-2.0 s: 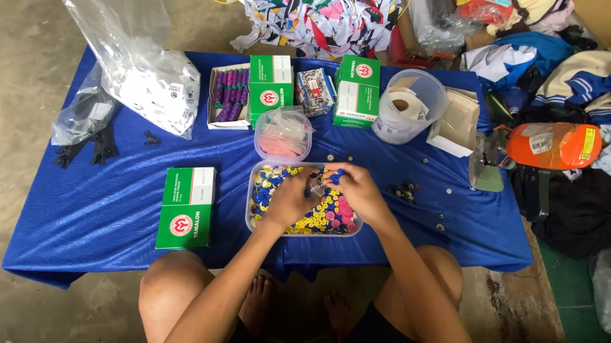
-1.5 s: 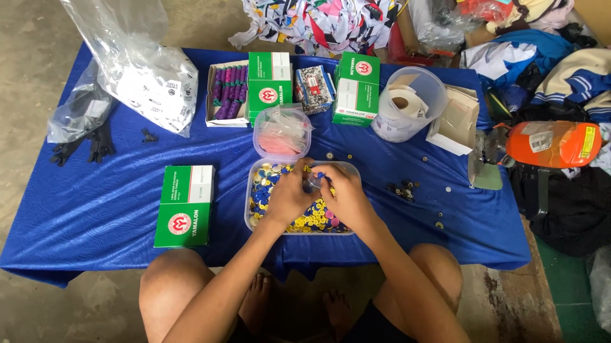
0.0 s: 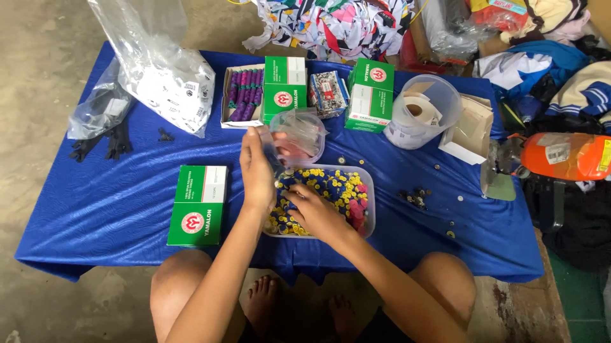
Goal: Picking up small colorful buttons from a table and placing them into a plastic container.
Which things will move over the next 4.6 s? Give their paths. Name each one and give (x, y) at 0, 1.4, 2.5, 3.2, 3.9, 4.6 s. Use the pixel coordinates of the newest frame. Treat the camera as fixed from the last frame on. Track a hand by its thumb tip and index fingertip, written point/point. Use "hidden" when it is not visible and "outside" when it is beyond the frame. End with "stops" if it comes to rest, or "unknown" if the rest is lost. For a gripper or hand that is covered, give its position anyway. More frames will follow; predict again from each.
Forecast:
small clear plastic bag: (270, 152) (311, 171) (324, 186) (317, 192) (297, 182) (306, 192)
left hand: (250, 127)/(270, 132) (327, 178)/(327, 165) (338, 196)/(333, 186) (318, 196)/(321, 187) (292, 184)/(295, 181) (304, 201)/(306, 192)
right hand: (290, 208)/(285, 194) (330, 182)/(332, 172) (343, 185)/(330, 178) (335, 200)/(331, 189) (333, 183)/(330, 178) (322, 193)/(318, 192)

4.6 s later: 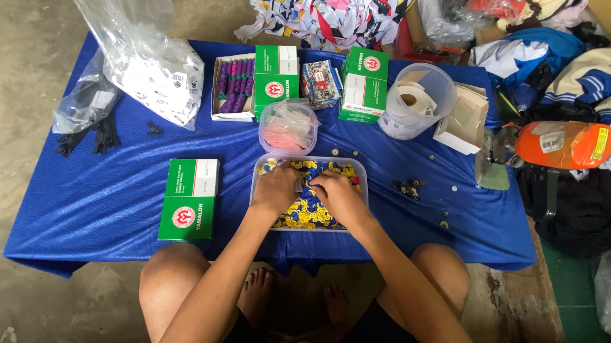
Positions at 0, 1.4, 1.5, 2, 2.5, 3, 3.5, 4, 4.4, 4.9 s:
small clear plastic bag: (299, 184) (291, 166) (289, 167) (293, 166) (295, 168) (298, 172) (294, 166) (287, 160) (303, 179) (316, 185)
bunch of blue buttons: (310, 183) (312, 174) (312, 174) (310, 174) (314, 173) (321, 179) (321, 178) (324, 175) (326, 176) (328, 179)
left hand: (297, 193)/(299, 183) (312, 168)/(313, 163) (310, 168)/(313, 163) (309, 167)/(312, 159) (308, 171)/(314, 164) (310, 177)/(315, 172) (313, 171)/(320, 163) (307, 157)/(310, 151) (314, 188)/(314, 167) (325, 201)/(323, 174)
right hand: (315, 184)/(311, 183) (313, 178)/(311, 168) (313, 177)/(309, 167) (315, 175)/(312, 166) (318, 174)/(315, 165) (316, 169)/(313, 168) (322, 171)/(316, 168) (324, 169)/(319, 165) (321, 174)/(321, 165) (334, 184)/(320, 171)

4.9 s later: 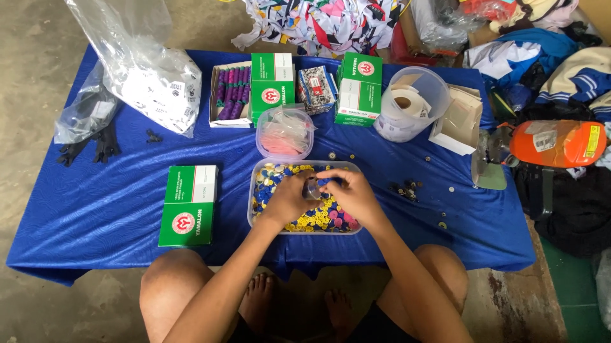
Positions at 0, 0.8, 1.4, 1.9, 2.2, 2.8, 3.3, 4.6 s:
small clear plastic bag: (312, 189) (313, 187) (312, 181) (312, 179) (271, 152) (250, 142) (256, 146) (300, 177)
left hand: (322, 205)/(319, 177) (324, 202)/(320, 177) (326, 192)/(318, 173) (327, 190)/(317, 171) (290, 142)/(287, 141) (259, 126)/(254, 127) (266, 129)/(268, 133) (311, 186)/(310, 169)
right hand: (329, 187)/(316, 175) (323, 186)/(319, 170) (324, 175)/(313, 163) (323, 181)/(308, 161) (323, 179)/(315, 172) (260, 205)/(261, 193) (263, 200)/(261, 198) (323, 170)/(321, 158)

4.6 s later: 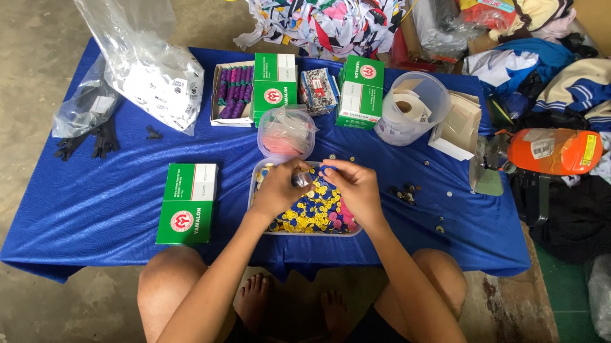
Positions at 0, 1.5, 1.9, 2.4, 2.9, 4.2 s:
small clear plastic bag: (302, 178) (314, 186) (314, 186) (278, 154) (285, 164) (291, 170)
bunch of blue buttons: (325, 170) (322, 183) hidden hidden hidden hidden
left hand: (312, 187)/(311, 170) (332, 196)/(322, 180) (331, 197)/(324, 183) (276, 135)/(290, 144) (305, 157)/(295, 160) (309, 170)/(308, 164)
right hand: (325, 171)/(323, 159) (328, 185)/(314, 169) (325, 184)/(326, 187) (315, 186)/(313, 174) (299, 183)/(298, 175) (314, 175)/(310, 168)

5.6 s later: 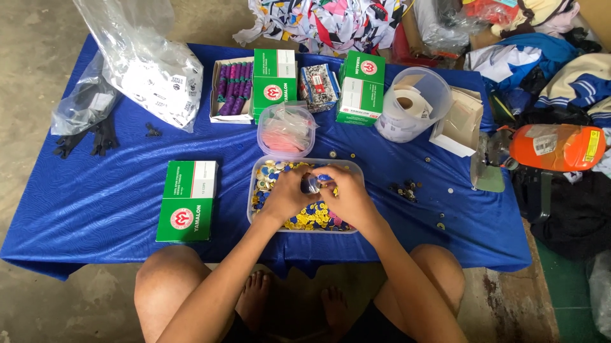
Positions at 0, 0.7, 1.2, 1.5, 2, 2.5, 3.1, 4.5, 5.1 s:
small clear plastic bag: (311, 184) (312, 178) (309, 176) (286, 159) (319, 186) (321, 195) (320, 196) (299, 170) (303, 170)
left hand: (323, 198)/(316, 176) (325, 190)/(318, 169) (329, 190)/(316, 165) (299, 143)/(305, 150) (330, 196)/(329, 181) (326, 210)/(327, 197) (327, 209)/(326, 195) (313, 172)/(317, 152) (322, 178)/(318, 159)
right hand: (326, 184)/(312, 171) (328, 182)/(318, 172) (322, 174)/(310, 166) (337, 188)/(332, 190) (330, 217)/(331, 203) (334, 215)/(332, 209) (338, 212)/(336, 208) (325, 163)/(325, 150) (320, 169)/(311, 151)

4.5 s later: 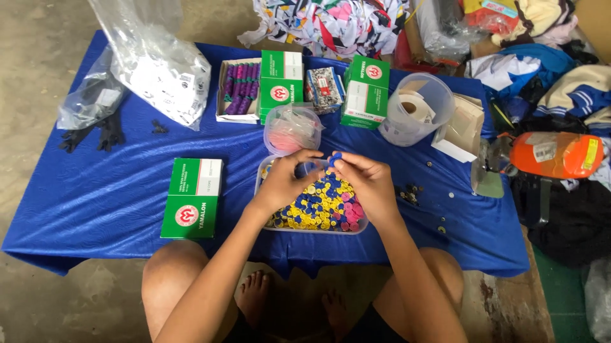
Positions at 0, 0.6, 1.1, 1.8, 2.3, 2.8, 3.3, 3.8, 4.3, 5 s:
small clear plastic bag: (307, 170) (311, 170) (290, 157) (268, 147) (289, 165) (303, 171) (313, 176) (316, 175) (285, 145) (277, 145)
bunch of blue buttons: hidden hidden hidden hidden (309, 174) (320, 175) (331, 170) (327, 172) hidden hidden
left hand: (321, 173)/(326, 153) (330, 179)/(326, 160) (304, 134)/(308, 133) (285, 131)/(288, 133) (307, 168)/(310, 162) (319, 176)/(322, 166) (332, 183)/(329, 169) (331, 187)/(324, 166) (284, 124)/(294, 133) (288, 131)/(288, 135)
right hand: (334, 163)/(334, 151) (329, 170)/(321, 152) (315, 179)/(309, 175) (287, 187)/(285, 176) (310, 175)/(309, 165) (324, 175)/(320, 164) (329, 172)/(326, 161) (338, 177)/(323, 158) (331, 171)/(327, 165) (303, 193)/(300, 193)

